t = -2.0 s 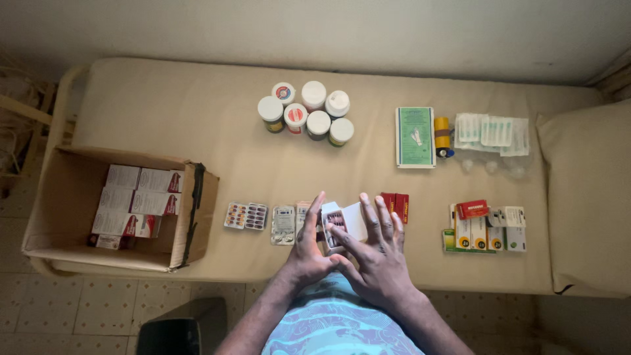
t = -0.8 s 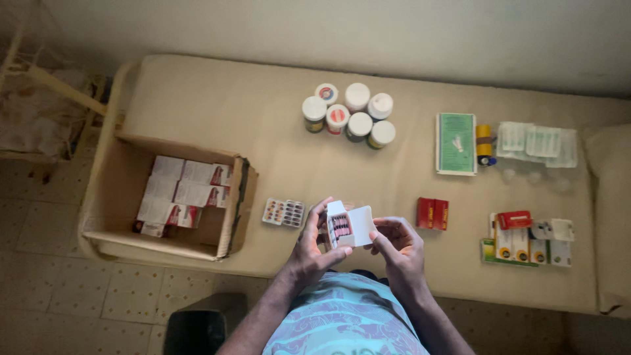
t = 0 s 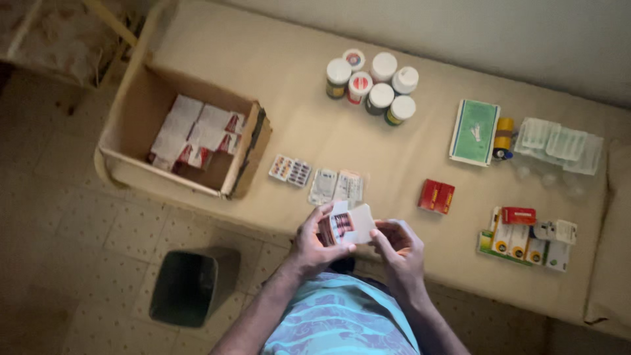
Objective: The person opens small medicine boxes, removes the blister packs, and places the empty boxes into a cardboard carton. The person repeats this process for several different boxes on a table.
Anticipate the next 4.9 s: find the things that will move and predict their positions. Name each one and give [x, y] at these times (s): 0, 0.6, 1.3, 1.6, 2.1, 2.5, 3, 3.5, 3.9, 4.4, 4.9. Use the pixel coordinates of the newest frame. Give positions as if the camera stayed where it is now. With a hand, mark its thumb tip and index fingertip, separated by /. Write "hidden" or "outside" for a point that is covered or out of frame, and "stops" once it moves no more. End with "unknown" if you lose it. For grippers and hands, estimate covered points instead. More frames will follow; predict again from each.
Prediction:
red and white paracetamol box: [338, 228] [347, 264] [283, 231] [258, 216] [262, 219] [264, 221] [262, 229] [254, 225] [257, 223] [265, 215] [266, 202]
left hand: [351, 248]/[339, 205] [360, 275]/[347, 242] [295, 247]/[288, 206] [268, 232]/[261, 195] [249, 211]/[258, 188] [248, 208]/[264, 198] [245, 218]/[259, 204] [225, 209]/[253, 193] [237, 217]/[246, 198] [250, 230]/[255, 198] [244, 199]/[241, 196]
right hand: [374, 233]/[375, 227] [354, 272]/[359, 264] [300, 234]/[299, 225] [274, 229]/[269, 215] [271, 234]/[287, 194] [257, 253]/[288, 199] [257, 263]/[284, 205] [258, 255]/[276, 211] [251, 254]/[267, 212] [263, 244]/[284, 224] [293, 206]/[294, 205]

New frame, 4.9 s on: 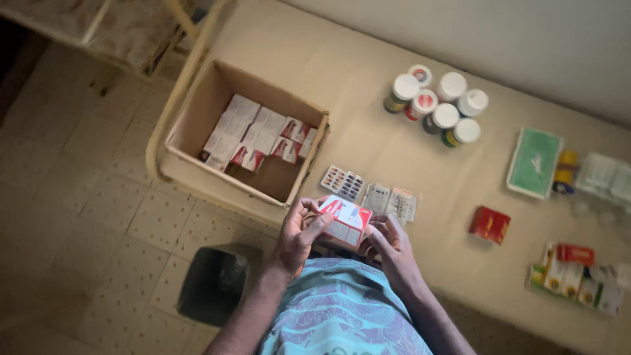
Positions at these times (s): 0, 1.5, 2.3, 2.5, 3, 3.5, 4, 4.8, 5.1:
red and white paracetamol box: [343, 220] [258, 160] [272, 172] [271, 173] [268, 173] [270, 174] [270, 174] stops
left hand: [326, 217]/[320, 212] [204, 135]/[203, 130] [190, 133]/[191, 128] [192, 133]/[193, 129] [190, 133]/[191, 130] [190, 134]/[190, 130] [194, 134]/[195, 130] [212, 140]/[213, 135] [242, 143]/[243, 138]
right hand: [371, 228]/[366, 225] [257, 162]/[269, 146] [278, 167]/[289, 162] [278, 167]/[289, 162] [277, 167]/[288, 163] [278, 168]/[289, 163] [277, 170]/[286, 165] [309, 149]/[311, 151] [328, 188]/[332, 191]

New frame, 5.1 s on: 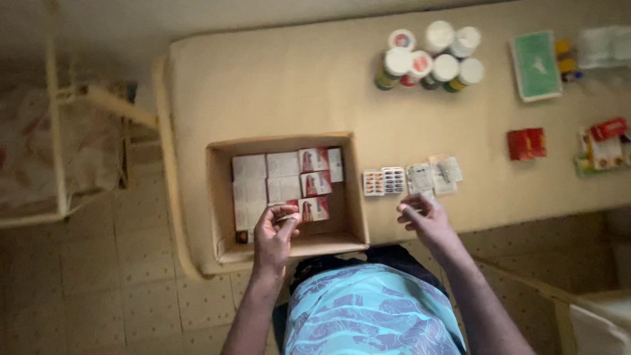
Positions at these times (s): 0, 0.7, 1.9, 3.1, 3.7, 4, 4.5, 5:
white and teal medicine box: hidden outside outside outside outside outside [626, 172] [611, 175]
left hand: [296, 216]/[292, 210] [397, 248]/[392, 241] [540, 227]/[529, 218] [606, 195]/[585, 188] [626, 186]/[603, 180] outside/[625, 158] outside/[618, 153] [606, 182]/[602, 158]
right hand: [401, 207]/[402, 205] [460, 256]/[457, 246] [556, 265]/[549, 257] outside outside outside [607, 172]/[612, 170] [607, 174]/[607, 164]

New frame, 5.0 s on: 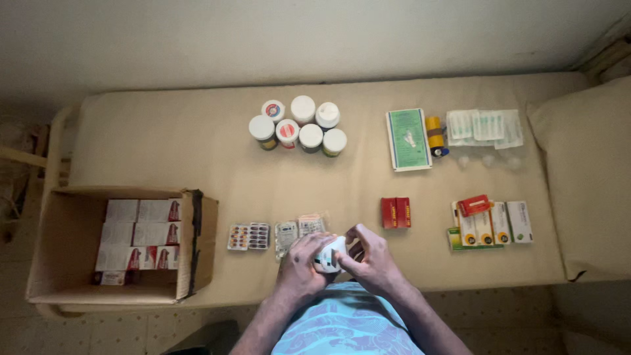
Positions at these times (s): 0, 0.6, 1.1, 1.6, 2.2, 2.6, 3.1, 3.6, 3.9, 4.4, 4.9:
white and teal medicine box: [329, 255] [337, 264] [380, 271] [379, 263] [394, 263] [398, 255] [396, 255] [387, 256] [382, 254] [377, 254] [376, 252]
blister pack of pink pills: hidden hidden hidden [358, 253] [371, 258] [369, 249] [369, 242] [365, 243] [362, 243] [358, 244] [364, 239]
left hand: [337, 262]/[334, 237] [341, 281]/[339, 242] [363, 282]/[355, 244] [363, 275]/[352, 239] [374, 304]/[358, 225] [372, 268]/[358, 234] [374, 256]/[357, 233] [366, 251]/[348, 236] [365, 252]/[345, 235] stops
right hand: [336, 253]/[348, 242] [371, 253]/[366, 231] [382, 269]/[371, 242] [382, 278]/[381, 270] [384, 283]/[379, 236] [399, 252]/[406, 230] [377, 244]/[380, 236] [367, 249]/[367, 241] [362, 247]/[364, 232] [356, 253]/[356, 239] [363, 245]/[364, 232]

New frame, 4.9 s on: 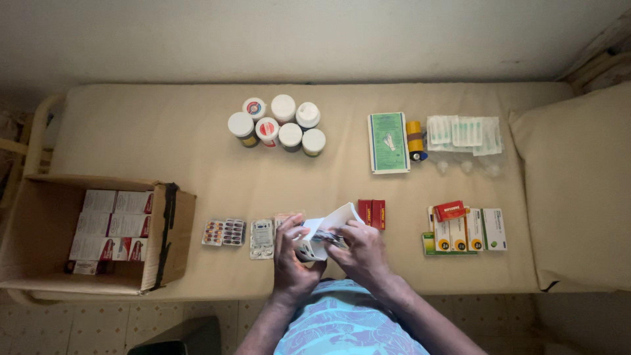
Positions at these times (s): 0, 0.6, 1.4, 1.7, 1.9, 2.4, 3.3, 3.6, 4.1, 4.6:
white and teal medicine box: [313, 244] [310, 239] [312, 255] [311, 257] [311, 259] [314, 258] [319, 240] [333, 242] stops
blister pack of pink pills: [329, 237] [357, 227] [325, 263] [317, 259] [320, 257] [321, 260] [326, 240] [340, 238] [334, 236] hidden
left hand: [325, 251]/[305, 228] [321, 260]/[301, 224] [296, 274]/[322, 237] [303, 272]/[321, 238] [304, 273]/[321, 239] [298, 270]/[326, 240] [311, 258]/[317, 221] [333, 270]/[309, 204] [332, 268]/[320, 217] [332, 255]/[327, 227]
right hand: [327, 243]/[329, 231] [366, 233]/[357, 229] [346, 274]/[336, 259] [332, 272]/[319, 258] [330, 274]/[318, 263] [335, 282]/[323, 268] [358, 243]/[360, 220] [371, 227]/[369, 220] [368, 225]/[362, 217] [356, 235]/[352, 233]

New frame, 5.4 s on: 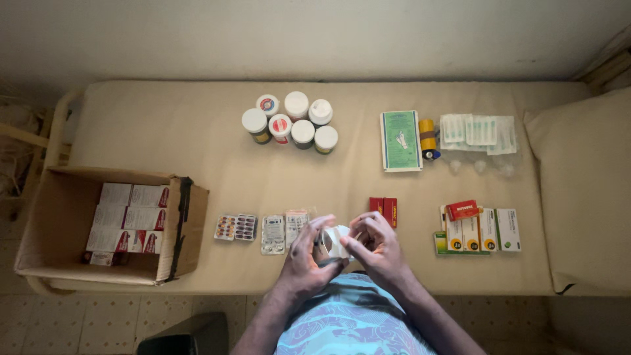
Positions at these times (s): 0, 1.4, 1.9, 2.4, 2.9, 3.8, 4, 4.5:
white and teal medicine box: [332, 244] [305, 245] [279, 267] [255, 292] [242, 341] [127, 272] [114, 251] [156, 250]
left hand: [346, 261]/[331, 218] [323, 266]/[296, 217] [273, 294]/[264, 243] [253, 325]/[241, 269] [225, 348]/[226, 324] [112, 267]/[123, 251] [101, 249]/[110, 236] [153, 237]/[162, 231]
right hand: [345, 241]/[350, 236] [319, 243]/[315, 232] [294, 248]/[289, 240] [270, 283]/[270, 266] [257, 332]/[257, 307] [136, 273]/[147, 254] [111, 259]/[127, 237] [116, 243]/[136, 228]

